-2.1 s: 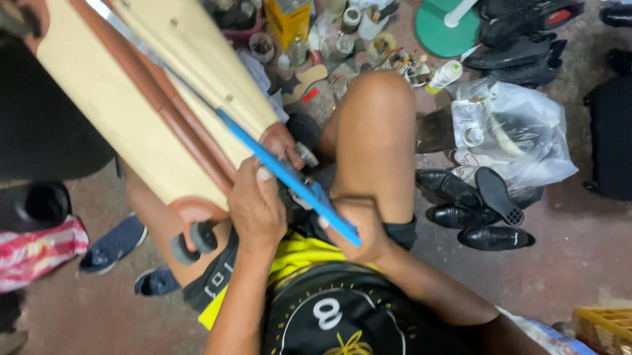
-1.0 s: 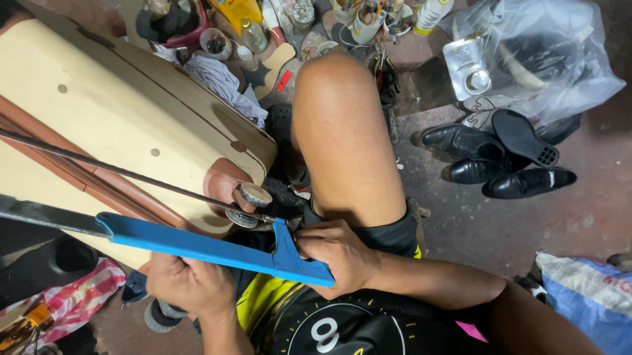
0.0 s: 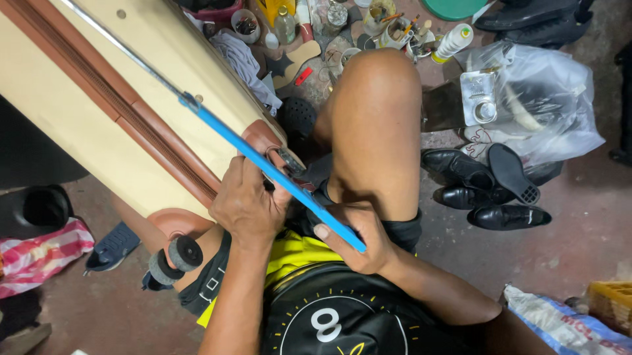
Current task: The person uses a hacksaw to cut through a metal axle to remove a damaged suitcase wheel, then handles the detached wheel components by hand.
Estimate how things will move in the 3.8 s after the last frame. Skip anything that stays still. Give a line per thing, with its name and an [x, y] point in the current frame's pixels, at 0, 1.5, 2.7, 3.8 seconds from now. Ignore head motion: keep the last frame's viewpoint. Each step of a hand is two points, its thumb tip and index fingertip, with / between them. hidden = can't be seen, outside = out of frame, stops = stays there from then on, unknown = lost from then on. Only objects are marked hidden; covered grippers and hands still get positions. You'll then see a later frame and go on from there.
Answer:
blue-handled hacksaw: [212, 120] [286, 128] [339, 171] [294, 119]
cream suitcase with brown trim: [128, 94] [137, 132] [158, 133] [145, 138]
left hand: [283, 153]/[262, 144] [291, 145]/[271, 135] [297, 146]/[268, 135] [297, 144]/[272, 143]
right hand: [322, 226]/[338, 235] [350, 222]/[358, 228] [391, 260]/[406, 271] [359, 220]/[365, 225]

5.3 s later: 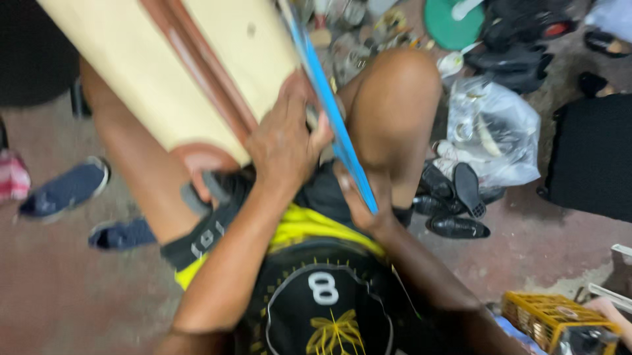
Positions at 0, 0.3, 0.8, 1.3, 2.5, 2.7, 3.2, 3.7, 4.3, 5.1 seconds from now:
blue-handled hacksaw: [318, 79] [304, 74] [331, 150] [328, 152] [307, 99] [333, 137] [321, 145] [323, 139] [311, 116] [333, 130]
cream suitcase with brown trim: [188, 64] [170, 60] [174, 77] [170, 77] [193, 84] [187, 60] [175, 65] [178, 57] [166, 61] [177, 60]
left hand: [331, 117]/[303, 97] [332, 128]/[301, 118] [320, 119]/[291, 122] [317, 120]/[289, 103] [330, 100]/[296, 97] [321, 108]/[294, 101] [320, 113]/[292, 107] [319, 108]/[291, 102] [314, 111]/[289, 106] [325, 115]/[299, 96]
right hand: [347, 193]/[356, 205] [342, 189]/[347, 197] [373, 246]/[377, 249] [373, 242]/[375, 240] [341, 190]/[344, 196] [374, 245]/[379, 247] [368, 241]/[378, 253] [369, 243]/[379, 252] [357, 215]/[362, 225] [371, 242]/[382, 255]

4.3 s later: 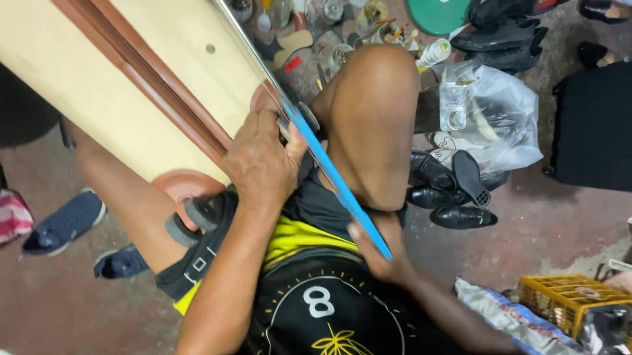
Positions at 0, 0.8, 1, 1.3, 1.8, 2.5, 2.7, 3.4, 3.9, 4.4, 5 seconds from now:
blue-handled hacksaw: [299, 120] [323, 132] [312, 99] [334, 132] [333, 133] [316, 100] [314, 105] [331, 142] [335, 137] [330, 138] [337, 133]
cream suitcase with brown trim: [148, 79] [160, 76] [165, 92] [151, 64] [157, 58] [160, 72] [162, 77] [158, 70] [158, 61] [155, 66] [149, 71]
left hand: [300, 117]/[276, 113] [311, 120]/[285, 102] [316, 114]/[288, 102] [310, 111]/[288, 104] [306, 105]/[284, 106] [310, 108]/[286, 107] [309, 108]/[283, 103] [303, 107]/[278, 100] [309, 105]/[283, 103] [306, 114]/[281, 105] [304, 105]/[282, 95]
right hand: [351, 217]/[357, 226] [367, 242]/[379, 255] [343, 202]/[350, 214] [383, 251]/[389, 247] [371, 240]/[379, 251] [353, 202]/[358, 212] [357, 212]/[367, 224] [369, 244]/[380, 255] [374, 245]/[385, 250] [369, 246]/[373, 250] [368, 226]/[368, 232]

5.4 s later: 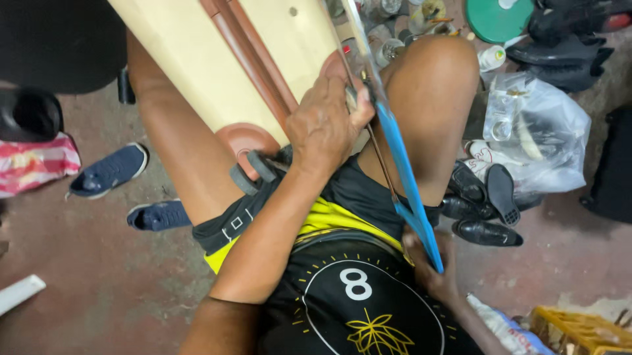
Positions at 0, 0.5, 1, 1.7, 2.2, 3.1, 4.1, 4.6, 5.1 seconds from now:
blue-handled hacksaw: [387, 123] [379, 119] [381, 124] [368, 117] [366, 110] [383, 133] [371, 126] [372, 122] [387, 76]
cream suitcase with brown trim: [242, 59] [242, 64] [244, 68] [240, 75] [231, 71] [244, 71] [245, 46] [244, 41] [243, 31]
left hand: [363, 101]/[342, 97] [361, 105]/[339, 92] [361, 106]/[338, 102] [361, 103]/[338, 82] [358, 96]/[340, 77] [360, 100]/[338, 103] [364, 105]/[342, 96] [362, 98]/[341, 92] [352, 115]/[335, 103]
right hand: [406, 240]/[410, 240] [399, 231]/[405, 244] [402, 244]/[401, 244] [382, 214]/[371, 210] [385, 207]/[384, 209] [403, 239]/[401, 241] [395, 239]/[404, 253] [393, 238]/[400, 249] [400, 186]/[400, 200]

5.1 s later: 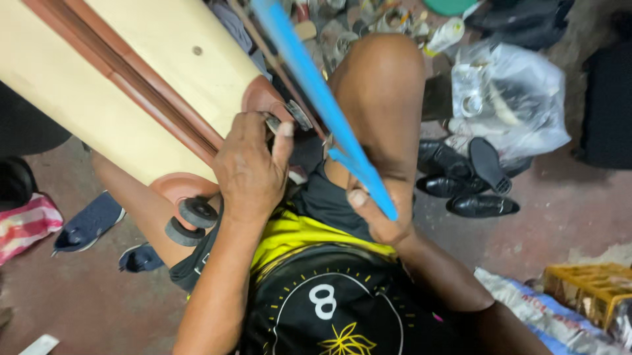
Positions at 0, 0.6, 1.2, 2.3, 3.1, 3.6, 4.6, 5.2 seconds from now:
blue-handled hacksaw: [306, 79] [301, 49] [277, 38] [288, 68] [237, 97] [228, 98] [293, 120] [332, 140]
cream suitcase with brown trim: [133, 84] [144, 62] [153, 53] [172, 56] [168, 53] [166, 64] [132, 76] [139, 71]
left hand: [284, 129]/[265, 120] [291, 142]/[260, 116] [298, 132]/[262, 109] [306, 139]/[270, 115] [304, 138]/[271, 118] [294, 120]/[266, 98] [292, 106]/[260, 79] [299, 101]/[271, 101]
right hand: [351, 190]/[358, 201] [296, 138]/[301, 99] [296, 123]/[307, 101] [403, 196]/[387, 194] [358, 213]/[366, 214] [347, 220]/[353, 219] [370, 221]/[378, 229] [392, 237]/[396, 253]

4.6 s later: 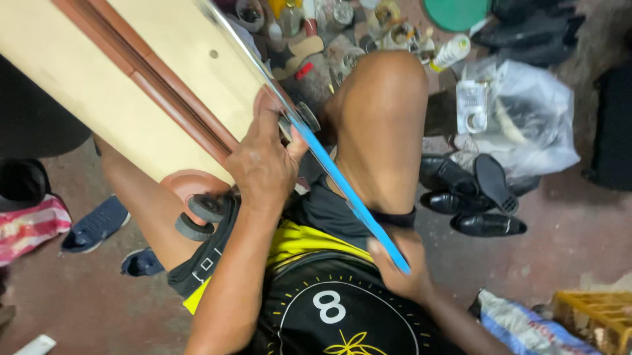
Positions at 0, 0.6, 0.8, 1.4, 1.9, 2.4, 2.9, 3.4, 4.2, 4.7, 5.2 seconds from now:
blue-handled hacksaw: [301, 128] [338, 149] [305, 111] [304, 85] [307, 73] [334, 66] [316, 83] [312, 84] [345, 114] [347, 124] [341, 126]
cream suitcase with brown trim: [153, 79] [160, 74] [158, 95] [172, 87] [164, 88] [190, 89] [173, 95] [167, 90] [153, 66] [164, 68] [159, 70]
left hand: [301, 116]/[272, 89] [308, 111]/[281, 109] [307, 111]/[282, 105] [306, 111]/[285, 105] [308, 112]/[286, 101] [319, 106]/[292, 98] [313, 110]/[289, 96] [315, 105]/[293, 108] [312, 103]/[294, 96] [317, 108]/[296, 102] [319, 106]/[298, 108]
right hand: [369, 232]/[376, 241] [389, 250]/[393, 266] [354, 205]/[358, 215] [334, 177]/[339, 193] [341, 170]/[346, 188] [345, 156]/[349, 175] [344, 181]/[349, 199] [346, 186]/[351, 202] [386, 239]/[388, 243] [384, 237]/[387, 252] [380, 235]/[386, 251]

